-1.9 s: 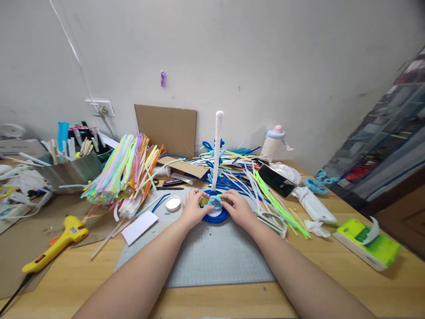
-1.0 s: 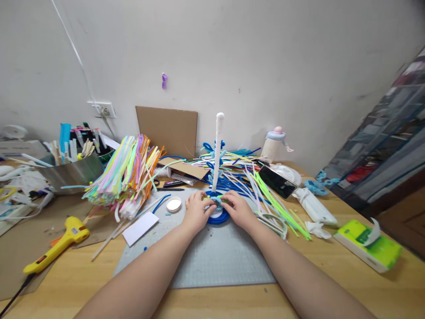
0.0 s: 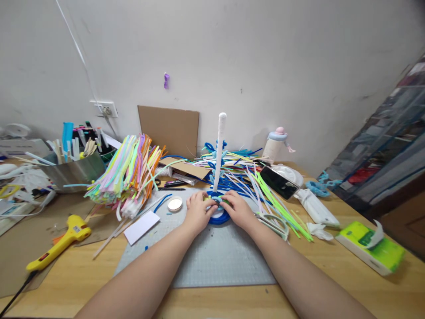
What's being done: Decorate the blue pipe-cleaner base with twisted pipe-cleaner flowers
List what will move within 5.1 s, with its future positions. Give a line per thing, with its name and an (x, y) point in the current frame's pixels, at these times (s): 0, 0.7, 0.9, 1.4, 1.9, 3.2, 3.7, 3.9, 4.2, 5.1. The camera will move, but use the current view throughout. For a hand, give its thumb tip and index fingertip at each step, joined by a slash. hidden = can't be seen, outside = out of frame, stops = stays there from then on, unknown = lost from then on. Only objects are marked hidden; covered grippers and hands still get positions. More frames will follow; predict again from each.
left hand: (216, 207)/(217, 205) (216, 207)/(218, 205) (216, 207)/(217, 205) (217, 208)/(217, 205) (212, 204)/(211, 201) (218, 211)/(217, 211) (215, 208)/(214, 207) (215, 208)/(215, 208) (215, 207)/(214, 209) (199, 196)/(204, 195)

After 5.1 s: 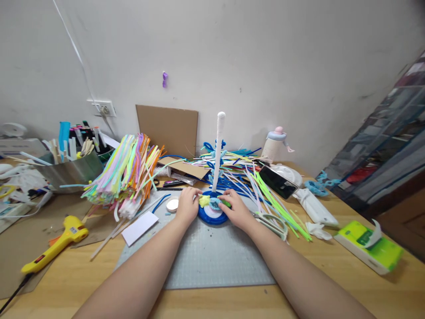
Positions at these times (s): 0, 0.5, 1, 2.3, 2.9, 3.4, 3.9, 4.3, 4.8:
left hand: (198, 197)/(203, 195) (215, 202)/(217, 200) (215, 201)/(217, 200) (215, 201)/(217, 200) (215, 201)/(217, 200) (215, 201)/(217, 200) (215, 201)/(217, 201) (207, 198)/(210, 195) (217, 210)/(216, 214)
right hand: (219, 204)/(216, 199) (219, 203)/(216, 199) (225, 201)/(222, 201) (222, 209)/(220, 209) (221, 207)/(220, 211) (221, 208)/(219, 211) (222, 205)/(220, 198) (220, 204)/(218, 200) (220, 203)/(217, 199)

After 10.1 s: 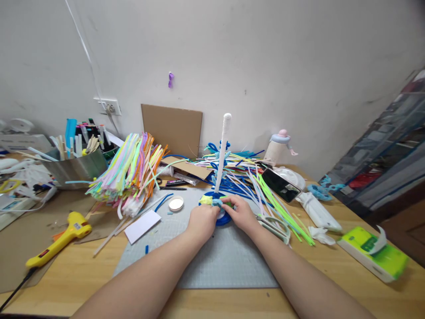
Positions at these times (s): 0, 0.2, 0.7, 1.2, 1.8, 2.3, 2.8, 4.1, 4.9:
left hand: (219, 211)/(217, 216) (220, 212)/(218, 216) (208, 209)/(200, 185) (205, 221)/(199, 193) (222, 262)/(208, 229) (214, 249)/(213, 225) (208, 178)/(199, 161) (199, 165)/(199, 171) (197, 215)/(196, 213)
right hand: (223, 205)/(221, 202) (223, 205)/(220, 202) (226, 220)/(231, 190) (242, 224)/(237, 208) (245, 309)/(231, 268) (270, 309)/(253, 270) (244, 133)/(246, 126) (331, 165)/(331, 166) (316, 191)/(321, 193)

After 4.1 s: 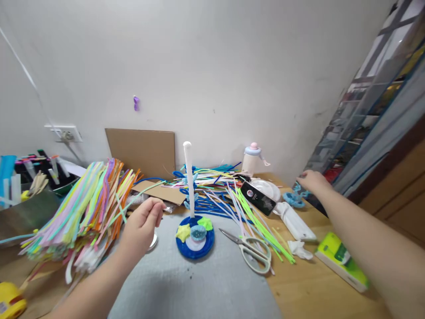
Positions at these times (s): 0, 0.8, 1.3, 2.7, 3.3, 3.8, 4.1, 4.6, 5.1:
light blue pipe-cleaner ball with curly strands: (296, 198) (295, 194) (315, 172) (191, 288) (177, 308) (175, 305) stops
left hand: (162, 205)/(164, 210) (162, 269)/(164, 262) unknown
right hand: (298, 177)/(299, 177) (291, 202)/(296, 205) (316, 187)/(322, 191) (223, 279)/(215, 268) (215, 244)/(214, 234) (208, 249)/(211, 214) (204, 255)/(212, 213) (204, 244)/(212, 212) (207, 274)/(202, 239)

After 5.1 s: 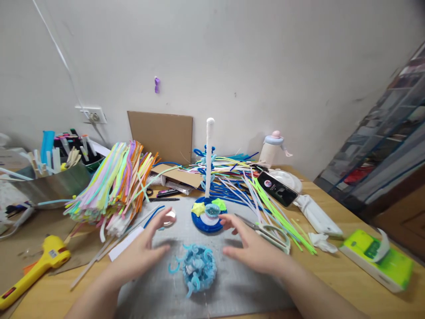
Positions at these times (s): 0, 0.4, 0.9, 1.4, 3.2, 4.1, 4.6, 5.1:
light blue pipe-cleaner ball with curly strands: (199, 269) (199, 269) (204, 264) (252, 194) (225, 189) stops
left hand: (170, 244)/(170, 209) (187, 310)/(191, 229) (195, 290)/(191, 222) (181, 237)/(168, 205) (155, 217)/(158, 233) (154, 217)/(158, 215) (151, 230)/(146, 211) (166, 251)/(174, 232)
right hand: (227, 247)/(221, 216) (211, 306)/(208, 224) (212, 293)/(206, 226) (253, 208)/(260, 174) unknown

